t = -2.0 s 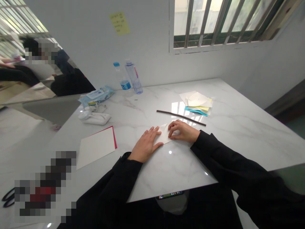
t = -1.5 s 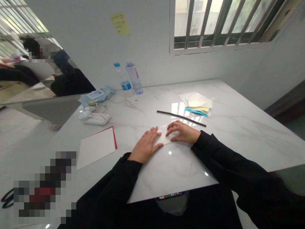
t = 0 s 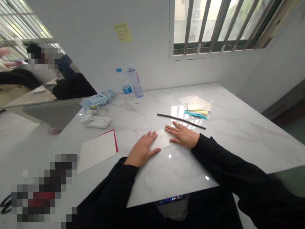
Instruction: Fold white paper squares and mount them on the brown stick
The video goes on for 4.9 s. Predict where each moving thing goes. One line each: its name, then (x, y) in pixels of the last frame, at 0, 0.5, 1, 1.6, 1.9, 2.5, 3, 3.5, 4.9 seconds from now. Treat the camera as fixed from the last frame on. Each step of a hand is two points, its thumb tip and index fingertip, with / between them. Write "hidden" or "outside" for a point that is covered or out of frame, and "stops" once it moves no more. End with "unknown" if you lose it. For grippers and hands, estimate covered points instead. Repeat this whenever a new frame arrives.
left hand: (160, 149)/(158, 136) (160, 149)/(161, 138) (161, 144)/(161, 139) (162, 145)/(162, 138) (162, 145)/(162, 138) (162, 145)/(163, 137) (162, 145)/(162, 138) (166, 146)/(163, 139) (168, 149)/(169, 141)
right hand: (170, 141)/(164, 130) (169, 141)/(164, 130) (169, 140)/(164, 130) (171, 137)/(166, 130) (171, 142)/(166, 132) (163, 141)/(157, 134) (167, 135)/(166, 129) (170, 132)/(169, 122) (171, 136)/(164, 123)

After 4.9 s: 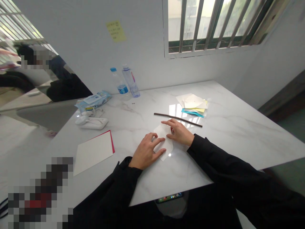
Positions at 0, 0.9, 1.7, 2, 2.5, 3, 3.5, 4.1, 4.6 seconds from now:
white folded paper square: (163, 139) (163, 137) (162, 136) (162, 137) (161, 139) (158, 137) (157, 133) (158, 130) (158, 130)
left hand: (165, 149)/(166, 140) (164, 151)/(167, 143) (161, 146)/(159, 145) (156, 145)/(160, 144) (153, 143)/(157, 140) (157, 152)/(158, 142) (152, 145)/(153, 144) (151, 145)/(153, 140) (150, 142)/(151, 143)
right hand: (168, 135)/(161, 122) (169, 132)/(164, 127) (169, 141)/(162, 128) (174, 137)/(163, 129) (172, 137)/(162, 135) (169, 143)/(161, 140) (170, 139)/(164, 140) (170, 134)/(166, 136) (169, 136)/(167, 137)

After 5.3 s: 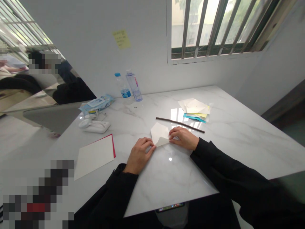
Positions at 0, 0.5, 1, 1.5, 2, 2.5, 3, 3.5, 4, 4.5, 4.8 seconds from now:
left hand: (155, 146)/(154, 148) (155, 145)/(153, 148) (157, 144)/(154, 148) (157, 144)/(159, 140) stops
right hand: (170, 141)/(170, 142) (171, 141)/(171, 143) (169, 141)/(171, 142) (168, 141)/(171, 142) (169, 141)/(166, 139) (169, 144)/(167, 143) (170, 143)/(168, 143) (169, 142)/(168, 143) (169, 142)/(168, 142) (161, 153)/(158, 151) (162, 153)/(157, 149)

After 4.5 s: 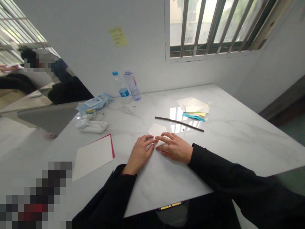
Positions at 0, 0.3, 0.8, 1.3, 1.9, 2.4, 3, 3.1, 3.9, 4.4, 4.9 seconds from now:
white folded paper square: (158, 134) (158, 134) (160, 136) (162, 145) (162, 149) (163, 151) (162, 151) (162, 151) (160, 146) (160, 149) (160, 147)
left hand: (155, 144)/(158, 142) (155, 145)/(159, 142) (155, 145)/(159, 141) (150, 148)/(159, 149) (157, 148)/(160, 145) (151, 151)/(159, 147) (147, 159)/(155, 153) (147, 162)/(156, 153) (151, 159)/(153, 159) (153, 159)/(154, 161) (152, 156)/(155, 156)
right hand: (161, 152)/(158, 150) (161, 152)/(156, 148) (177, 144)/(172, 144) (168, 148)/(163, 146) (167, 145)/(162, 146) (174, 147)/(166, 148) (171, 150)/(171, 152) (170, 150)/(170, 152) (173, 149)/(169, 150) (172, 153)/(172, 153) (173, 150)/(158, 141)

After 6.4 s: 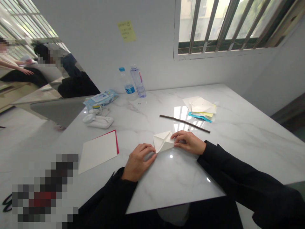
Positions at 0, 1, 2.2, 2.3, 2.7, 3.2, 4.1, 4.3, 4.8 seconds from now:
left hand: (155, 153)/(156, 153) (156, 152)/(156, 150) (161, 147)/(164, 140) (161, 147)/(164, 140) (161, 148)/(164, 143) (158, 153)/(156, 151) (157, 150)/(157, 152) (157, 149)/(156, 152) (156, 149)/(161, 147)
right hand: (174, 145)/(175, 147) (173, 145)/(176, 147) (173, 146)/(172, 145) (173, 146)/(172, 144) (170, 147)/(163, 141) stops

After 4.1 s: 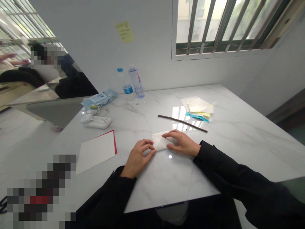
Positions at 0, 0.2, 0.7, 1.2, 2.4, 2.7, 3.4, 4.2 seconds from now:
left hand: (155, 150)/(154, 152) (155, 149)/(154, 152) (154, 149)/(159, 147) (155, 150)/(159, 149) (150, 152)/(157, 148) (150, 157)/(159, 151) (161, 150)/(164, 142) (160, 148)/(165, 143)
right hand: (168, 145)/(162, 138) (168, 146)/(162, 138) (168, 146)/(161, 139) (166, 146)/(162, 145) (166, 146)/(164, 146) (166, 146)/(164, 146) (165, 146)/(164, 146) (172, 146)/(174, 147)

